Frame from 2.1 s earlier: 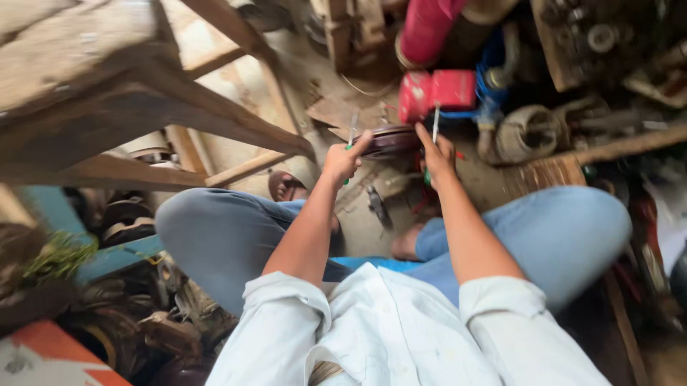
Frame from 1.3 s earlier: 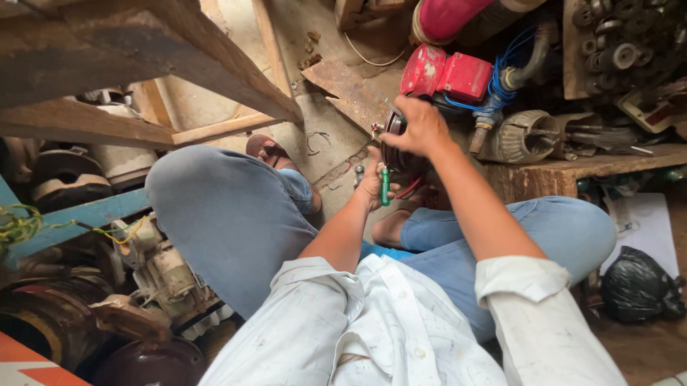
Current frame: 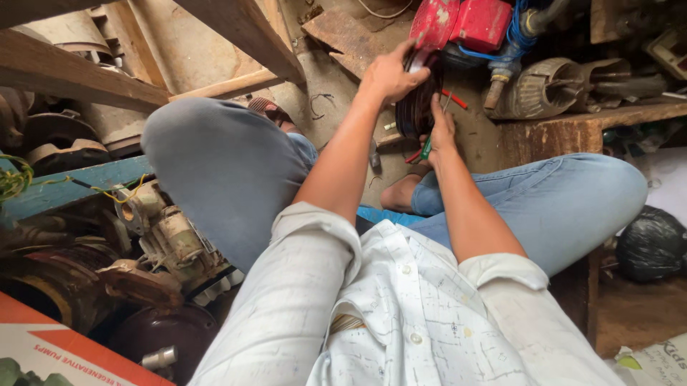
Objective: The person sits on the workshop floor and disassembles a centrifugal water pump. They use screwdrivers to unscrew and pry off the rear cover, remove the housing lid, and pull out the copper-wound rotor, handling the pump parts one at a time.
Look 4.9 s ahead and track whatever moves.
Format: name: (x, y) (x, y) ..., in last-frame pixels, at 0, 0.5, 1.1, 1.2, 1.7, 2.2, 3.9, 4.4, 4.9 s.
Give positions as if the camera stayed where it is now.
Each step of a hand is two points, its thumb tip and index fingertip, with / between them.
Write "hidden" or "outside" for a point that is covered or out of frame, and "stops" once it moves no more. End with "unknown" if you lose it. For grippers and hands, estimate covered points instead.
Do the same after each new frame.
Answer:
round maroon motor housing: (419, 99) (405, 62) (398, 53) (397, 54) (397, 54) (397, 54) hidden hidden (395, 74)
green-handled screwdriver: (409, 60) (392, 69) (374, 78) (374, 69) (323, 56) (334, 61) hidden hidden (341, 59)
green-handled screwdriver: (432, 137) (448, 55) (439, 90) (444, 84) (457, 83) (469, 92) hidden (450, 97) (461, 67)
left hand: (438, 70)/(421, 26) (427, 30)/(388, 10) (390, 85)/(374, 80) (383, 60)/(366, 59) (327, 41)/(317, 83) (342, 55)/(336, 65) unknown
right hand: (435, 84)/(425, 98) (410, 55)/(431, 43) (419, 69)/(427, 72) (429, 65)/(432, 67) (455, 90)/(455, 82) (462, 76)/(452, 82) unknown

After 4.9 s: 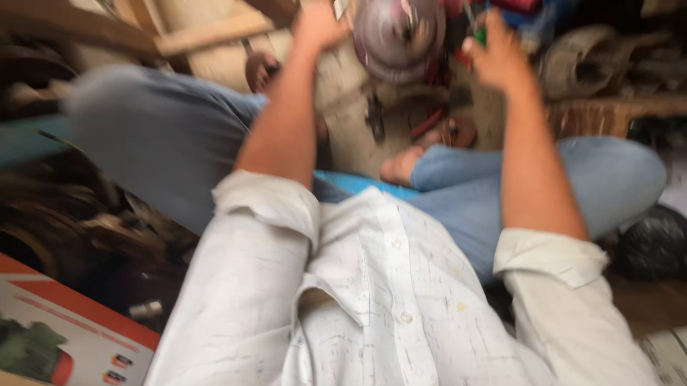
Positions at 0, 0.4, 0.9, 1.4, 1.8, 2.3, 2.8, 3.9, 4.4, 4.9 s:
round maroon motor housing: (399, 35) (399, 35) (398, 21) stops
green-handled screwdriver: (339, 11) (337, 13) (351, 28) outside outside (355, 108) hidden (367, 41) (368, 35) outside
green-handled screwdriver: (476, 29) (463, 8) (445, 29) outside outside (362, 116) hidden (378, 42) (378, 37) outside
weathered wooden stool: (118, 27) (118, 27) (118, 27) (118, 27) (118, 27) outside outside outside outside hidden
left hand: (370, 6)/outside (365, 8)/(341, 10) outside/(362, 6) outside outside/(361, 1) (360, 112)/(337, 107) (357, 115)/(333, 112) (348, 86)/(331, 77) (340, 72)/(337, 66) outside
right hand: (459, 38)/(475, 12) (448, 15)/outside (429, 17)/(439, 18) outside outside outside outside (229, 27)/(228, 36) outside (251, 1)/outside

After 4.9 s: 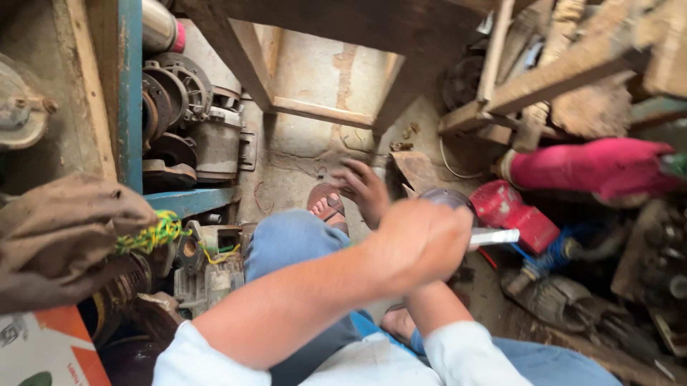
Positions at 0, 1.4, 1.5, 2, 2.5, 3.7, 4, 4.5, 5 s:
round maroon motor housing: (448, 202) (448, 202) (448, 202) (431, 216) (420, 205) (395, 214) (394, 215) (396, 226) (397, 220)
green-handled screwdriver: (481, 233) (407, 143) (402, 157) (402, 188) (388, 181) (356, 201) (353, 198) (363, 200) (344, 187)
green-handled screwdriver: (489, 239) (453, 256) (454, 253) (445, 249) (446, 236) (425, 241) (422, 239) (423, 263) (447, 266)
left hand: (465, 239)/(450, 234) (411, 155)/(399, 154) (407, 169)/(400, 170) (407, 197)/(411, 178) (387, 186)/(396, 172) (373, 224)/(352, 200) (366, 219)/(356, 197) (381, 212)/(360, 211) (343, 190)/(336, 193)
right hand: (348, 171)/(343, 158) (464, 240)/(452, 239) (459, 244)/(450, 241) (437, 242)/(438, 237) (440, 229)/(449, 222) (416, 230)/(417, 226) (417, 230)/(416, 224) (404, 248)/(418, 246) (436, 270)/(444, 255)

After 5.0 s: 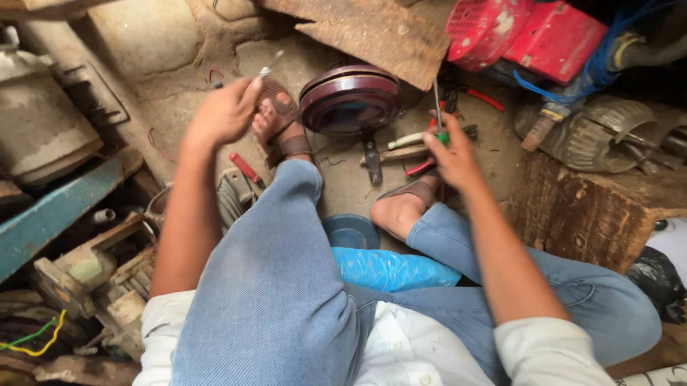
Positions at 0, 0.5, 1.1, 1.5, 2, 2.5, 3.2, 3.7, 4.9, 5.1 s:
green-handled screwdriver: (261, 75) (262, 122) (271, 116) (285, 116) (272, 119) (275, 123) (297, 127) (279, 106) (298, 80) (303, 75)
green-handled screwdriver: (439, 127) (435, 126) (425, 121) (424, 129) (421, 130) (422, 127) (409, 130) (423, 130) (392, 121) (370, 111)
left hand: (260, 82)/(258, 87) (256, 128)/(258, 125) (271, 125)/(274, 118) (280, 126)/(278, 139) (269, 130)/(272, 115) (271, 131)/(269, 130) (298, 137)/(300, 142) (276, 115)/(260, 126) (313, 85)/(299, 91) (315, 83)/(295, 99)
right hand: (426, 137)/(434, 112) (445, 138)/(438, 120) (442, 128)/(441, 110) (446, 134)/(433, 116) (437, 141)/(425, 120) (445, 133)/(433, 116) (428, 140)/(428, 115) (442, 132)/(425, 121) (396, 117)/(404, 106) (378, 99)/(390, 85)

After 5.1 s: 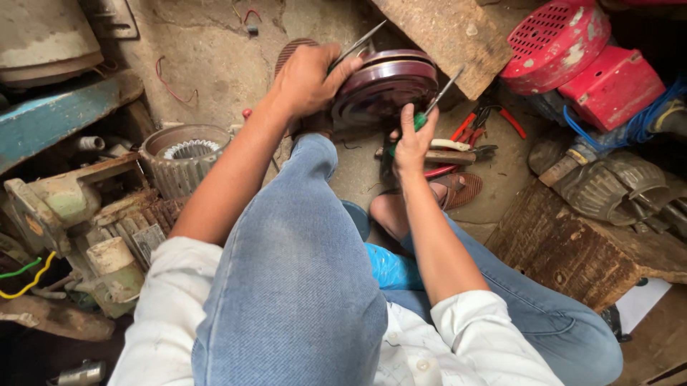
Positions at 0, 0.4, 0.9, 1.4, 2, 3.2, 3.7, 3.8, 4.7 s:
round maroon motor housing: (384, 89) (362, 122) (376, 130) (387, 87) (376, 114) stops
green-handled screwdriver: (350, 49) (354, 70) (390, 80) (351, 54) (332, 85) (413, 154) stops
green-handled screwdriver: (427, 113) (414, 91) (384, 156) (428, 109) (417, 120) (489, 139) stops
broken wooden block: (445, 35) (445, 35) (445, 35) (445, 35) (445, 35) outside (416, 24) (417, 22) outside
left hand: (358, 62)/(329, 72) (364, 88)/(340, 91) (379, 122)/(395, 72) (372, 83)/(364, 33) (349, 93)/(316, 42) outside outside (277, 1)/(267, 9) outside
right hand: (413, 96)/(426, 85) (391, 77)/(400, 65) (380, 139)/(372, 143) (408, 98)/(406, 101) (398, 114)/(413, 109) (436, 92)/(485, 79) (458, 100)/(504, 62) (470, 77)/(518, 37) (355, 75)/(375, 13)

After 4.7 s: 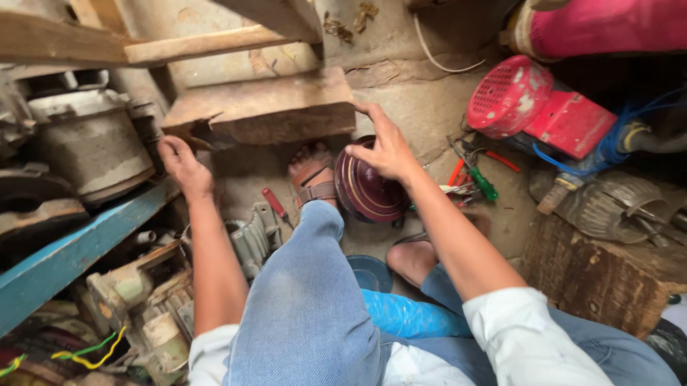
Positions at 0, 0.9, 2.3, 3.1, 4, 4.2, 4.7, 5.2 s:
round maroon motor housing: (371, 184) (371, 184) (383, 145) (379, 150) (378, 150) (382, 146) (405, 146) (408, 151)
green-handled screwdriver: (477, 177) (477, 177) (477, 177) (478, 172) (463, 200) (462, 199) (449, 180) (454, 179)
broken wooden block: (263, 110) (224, 98) (224, 98) (224, 98) (224, 98) (224, 98) hidden hidden
left hand: (165, 122)/(174, 119) (253, 126)/(226, 108) (380, 155)/(334, 102) (382, 182)/(322, 108) (380, 175)/(332, 118) (388, 162)/(337, 115) (403, 148)/(385, 133) (399, 153)/(394, 150)
right hand: (348, 149)/(356, 100) (375, 165)/(402, 119) (403, 192)/(420, 141) (473, 182)/(485, 169) (462, 213)/(465, 198) (459, 211)/(461, 193) (463, 214)/(455, 188) (492, 228)/(461, 180)

